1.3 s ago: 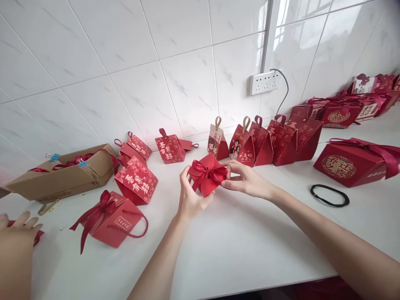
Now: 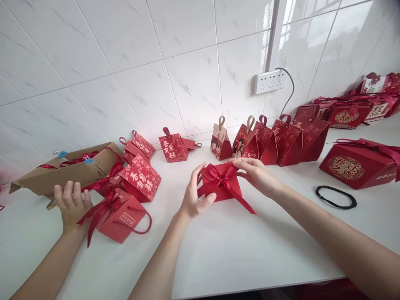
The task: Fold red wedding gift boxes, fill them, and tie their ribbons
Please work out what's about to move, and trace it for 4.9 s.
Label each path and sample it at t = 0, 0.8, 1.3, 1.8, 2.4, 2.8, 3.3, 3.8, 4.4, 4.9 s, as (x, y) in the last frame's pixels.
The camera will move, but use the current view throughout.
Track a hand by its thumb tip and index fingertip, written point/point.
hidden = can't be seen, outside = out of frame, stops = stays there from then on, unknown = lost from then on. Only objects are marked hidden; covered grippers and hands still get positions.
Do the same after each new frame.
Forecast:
small red gift box with satin bow: (220, 182) (217, 180) (216, 172) (217, 168) (219, 170) (217, 183) (217, 183) (216, 184) (218, 177) (215, 177)
left hand: (215, 194)/(205, 165) (212, 191)/(203, 164) (210, 185)/(201, 164) (194, 170)/(200, 174) (204, 181)/(200, 180) (191, 171)/(194, 165) (208, 178)/(203, 183) (201, 177)/(195, 185) (206, 175)/(204, 182) (205, 181)/(201, 183)
right hand: (232, 160)/(228, 171) (229, 196)/(221, 158) (226, 186)/(223, 152) (226, 183)/(224, 151) (226, 186)/(227, 149) (234, 194)/(218, 160) (225, 175)/(236, 179) (227, 168)/(237, 175) (228, 172)/(239, 178) (226, 171)/(236, 178)

